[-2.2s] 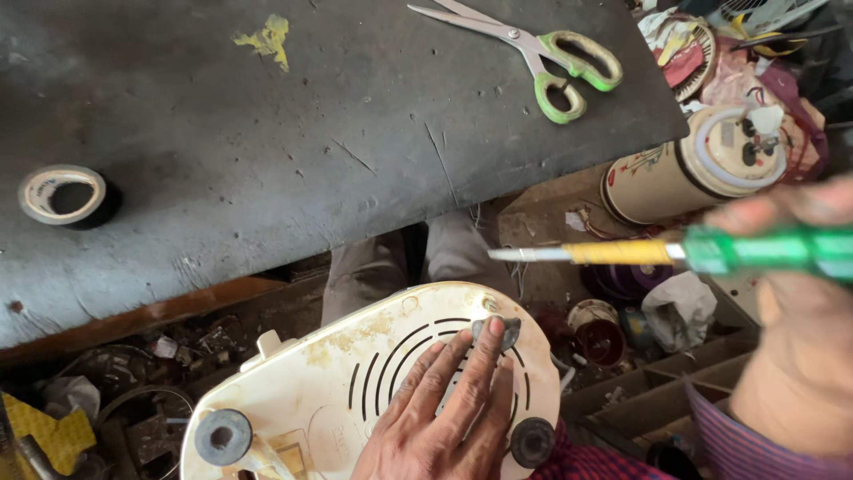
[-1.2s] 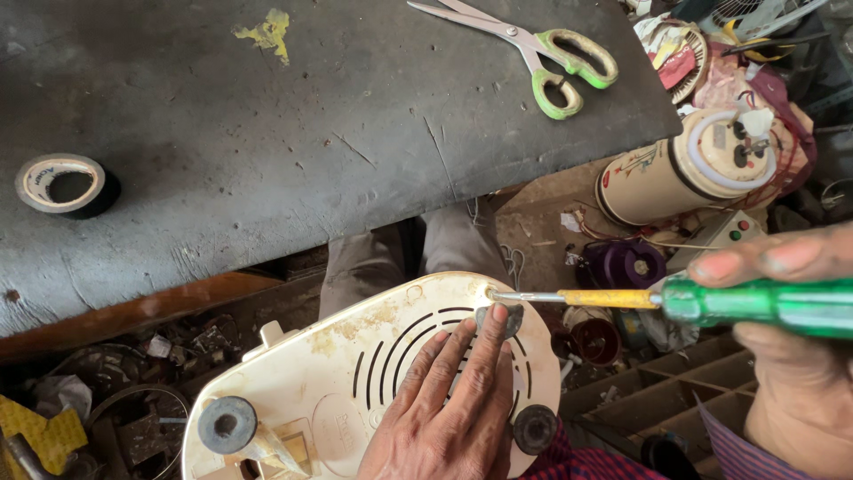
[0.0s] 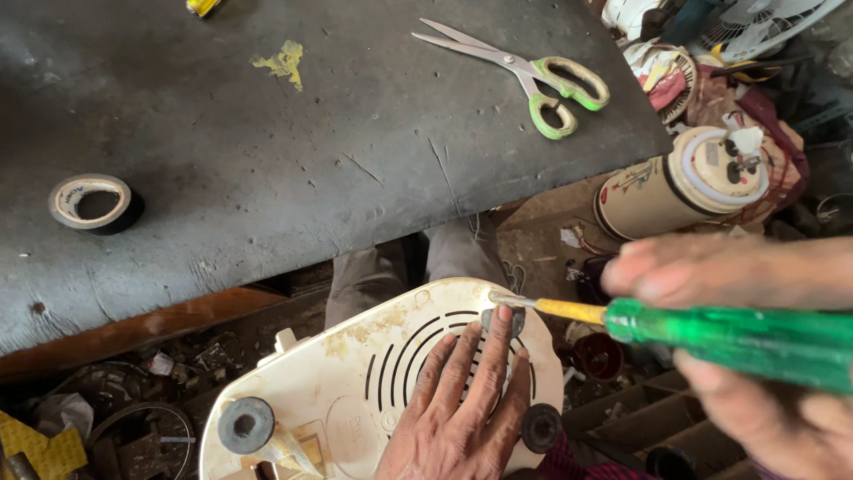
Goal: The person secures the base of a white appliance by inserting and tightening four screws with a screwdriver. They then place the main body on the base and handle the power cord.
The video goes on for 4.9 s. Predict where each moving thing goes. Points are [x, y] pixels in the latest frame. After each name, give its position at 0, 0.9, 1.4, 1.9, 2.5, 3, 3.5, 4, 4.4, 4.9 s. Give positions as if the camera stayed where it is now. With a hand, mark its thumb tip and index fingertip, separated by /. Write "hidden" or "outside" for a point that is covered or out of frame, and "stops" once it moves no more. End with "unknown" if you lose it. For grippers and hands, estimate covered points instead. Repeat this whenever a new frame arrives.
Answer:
green-handled screwdriver: [640, 324] [627, 308] [636, 298] [632, 278] [629, 276] [624, 283] [626, 293] [627, 270] [624, 266] [619, 272]
right hand: [671, 329]/[672, 282] [644, 330]/[663, 261] [699, 358]/[720, 272] [687, 288]/[673, 227] [674, 310]/[732, 218] [667, 302]/[642, 236] [628, 269]/[712, 47] [683, 294]/[688, 229] [667, 286]/[714, 166] [655, 274]/[646, 158]

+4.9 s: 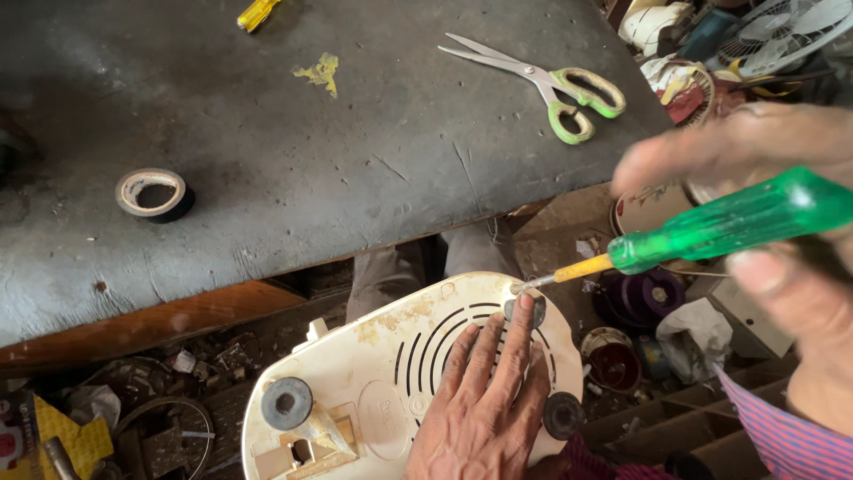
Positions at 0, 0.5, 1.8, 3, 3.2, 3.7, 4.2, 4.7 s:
green-handled screwdriver: [640, 251] [645, 256] [636, 264] [647, 285] [650, 289] [619, 247] [633, 207] [498, 94]
white appliance with vented base: [413, 377] [414, 377] [414, 376] [413, 379] [412, 377] [412, 372] [415, 358] [427, 310]
left hand: [528, 398]/[533, 350] [529, 397]/[533, 349] [530, 399]/[534, 347] [537, 404]/[539, 356] [535, 404]/[537, 355] [529, 394]/[531, 345] [525, 381]/[526, 335] [514, 305]/[519, 296]
right hand: [673, 251]/[664, 148] [650, 280]/[674, 131] [700, 270]/[663, 192] [718, 300]/[646, 297] [711, 285]/[644, 291] [686, 201]/[613, 200] [634, 200]/[734, 63] [520, 120]/[539, 101]

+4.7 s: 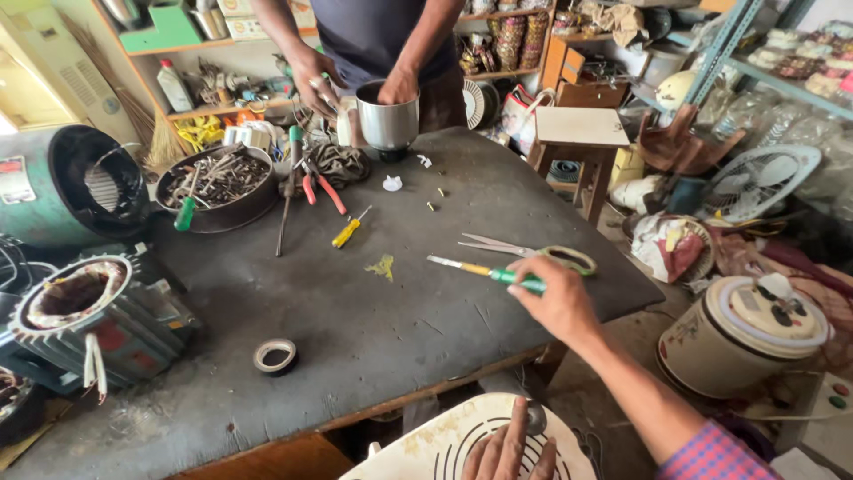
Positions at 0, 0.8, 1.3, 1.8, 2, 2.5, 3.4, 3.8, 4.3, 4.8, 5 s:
white appliance with vented base: [467, 451] outside outside outside outside outside outside outside stops
small metal screw: [431, 205] [416, 248] [408, 274] [507, 385] [571, 429] outside outside outside hidden hidden hidden
left hand: [543, 441]/[545, 430] outside/[399, 453] outside/[287, 474] outside/[339, 445] outside/[344, 431] outside/[354, 423] outside/[358, 421] outside/[521, 422] outside/[617, 432] outside/[599, 399] outside/[598, 396]
right hand: [513, 288]/[522, 275] [418, 211]/[415, 207] [409, 267]/[405, 259] [519, 385]/[511, 370] [588, 433]/[584, 412] outside outside outside outside stops

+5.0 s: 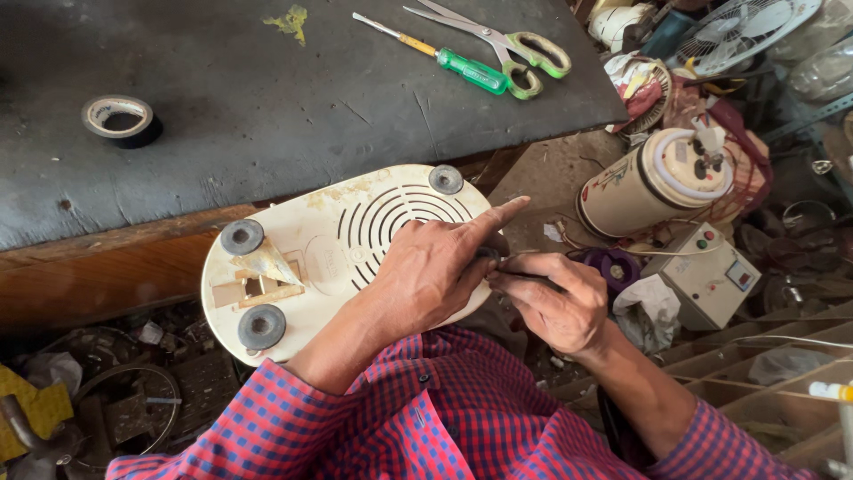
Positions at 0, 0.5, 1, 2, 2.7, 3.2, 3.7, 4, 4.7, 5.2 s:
green-handled screwdriver: [439, 55] [439, 55] [439, 55] [438, 56] [644, 190] [610, 208] [589, 289] [588, 294] [581, 281] [584, 252]
right hand: [503, 281]/[497, 276] [501, 282]/[503, 275] [505, 287]/[499, 277] [457, 82]/[460, 53] [677, 173]/[809, 46] [627, 212]/[710, 110] [573, 318]/[616, 289] [577, 331]/[620, 303] [583, 307]/[623, 235] [578, 277]/[656, 185]

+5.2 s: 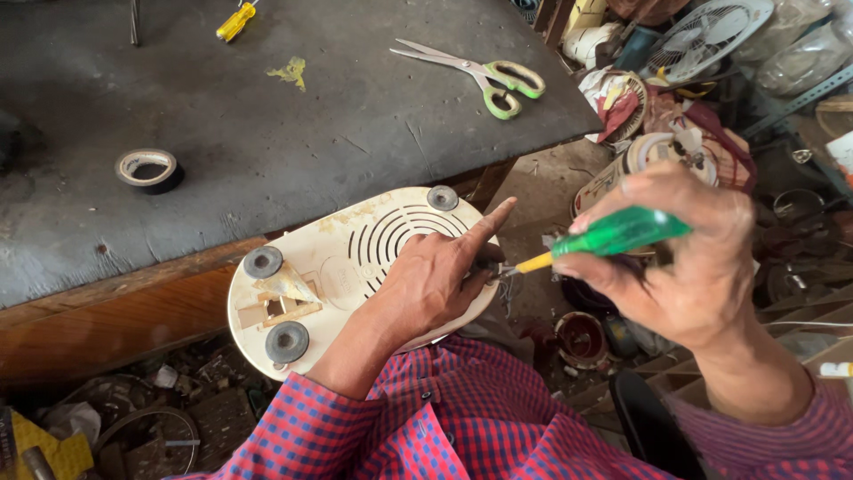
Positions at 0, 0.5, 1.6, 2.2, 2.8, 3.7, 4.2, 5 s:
green-handled screwdriver: [576, 245] [567, 250] [574, 242] [570, 240] [573, 243] [577, 225] [568, 229] [567, 231]
right hand: [573, 268]/[625, 179] [572, 269]/[592, 190] [573, 272]/[641, 169] [580, 256]/[620, 169] [571, 267]/[635, 187] [572, 236]/[639, 140] [563, 246]/[639, 152] [565, 251]/[621, 151]

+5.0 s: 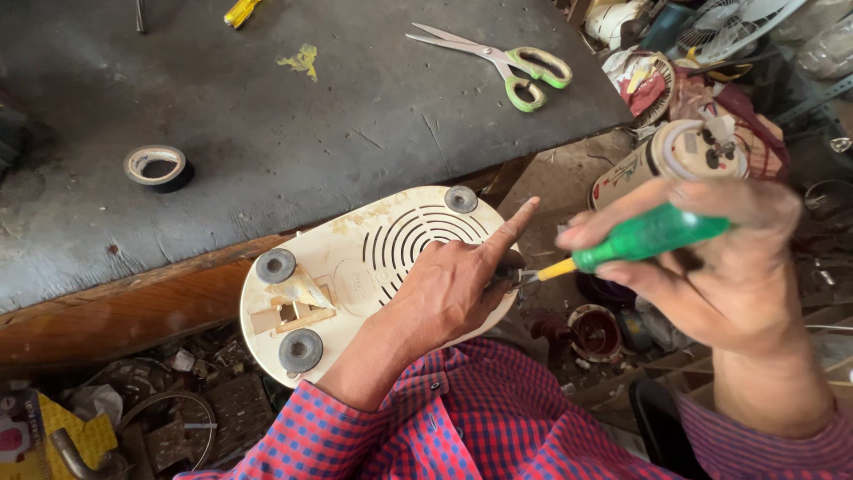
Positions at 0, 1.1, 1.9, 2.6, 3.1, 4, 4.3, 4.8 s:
green-handled screwdriver: [600, 252] [605, 258] [603, 250] [602, 243] [689, 199] [474, 83] [449, 63] [449, 63]
white appliance with vented base: [376, 283] [374, 284] [374, 286] [376, 286] [374, 288] [406, 256] [406, 256] [400, 281]
small white crumpled scrap: hidden hidden hidden hidden hidden [328, 100] [316, 84] [316, 84]
left hand: [510, 287]/[526, 191] [511, 288]/[525, 191] [509, 290]/[525, 192] [498, 292]/[518, 194] [479, 293]/[498, 194] [334, 101]/[305, 14] [269, 210]/[224, 161] [298, 307]/[244, 237]
right hand: [595, 270]/[669, 171] [595, 276]/[664, 162] [603, 268]/[640, 174] [599, 266]/[667, 168] [687, 208]/[816, 118] [491, 96]/[510, 75] [457, 35]/[461, 19] outside

